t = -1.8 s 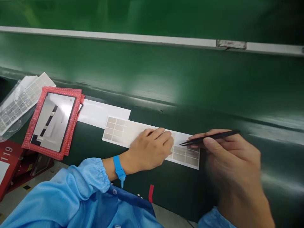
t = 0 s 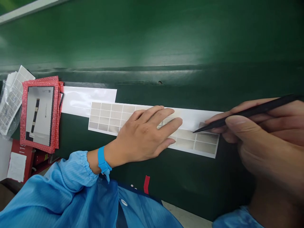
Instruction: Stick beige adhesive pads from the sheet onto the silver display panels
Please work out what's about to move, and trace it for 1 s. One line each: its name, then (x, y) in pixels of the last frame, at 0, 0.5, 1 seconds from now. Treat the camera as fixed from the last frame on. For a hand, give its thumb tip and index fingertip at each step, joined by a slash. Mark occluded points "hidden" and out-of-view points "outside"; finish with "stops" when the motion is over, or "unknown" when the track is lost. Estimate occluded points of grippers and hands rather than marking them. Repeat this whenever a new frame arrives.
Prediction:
black tweezers: (245, 114) outside hidden
beige adhesive pad: (185, 134) (238, 145) outside
left hand: (171, 138)/(177, 123) (167, 138)/(173, 122) outside/(302, 182)
right hand: (218, 120)/(230, 114) outside unknown

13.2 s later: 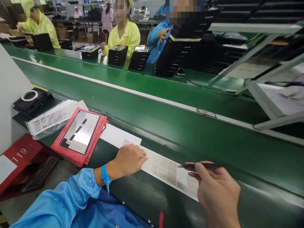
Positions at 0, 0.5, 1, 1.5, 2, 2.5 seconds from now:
black tweezers: (199, 167) (222, 180) (236, 179) (231, 179) (233, 179) (230, 178)
left hand: (147, 158)/(143, 158) (185, 185)/(182, 171) (201, 192)/(196, 176) stops
right hand: (191, 161)/(198, 163) (214, 176)/(221, 179) (222, 175)/(229, 179) (221, 175)/(225, 178) (220, 176)/(226, 179) (218, 175)/(223, 178)

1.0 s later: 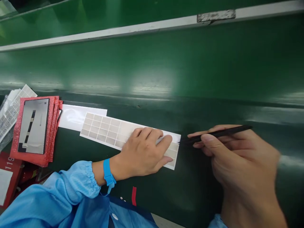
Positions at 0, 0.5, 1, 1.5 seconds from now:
black tweezers: (216, 134) (210, 135) (213, 135) (208, 134)
right hand: (196, 135)/(209, 132) (195, 136)/(205, 132) (194, 136)/(206, 133) (191, 136)/(202, 133)

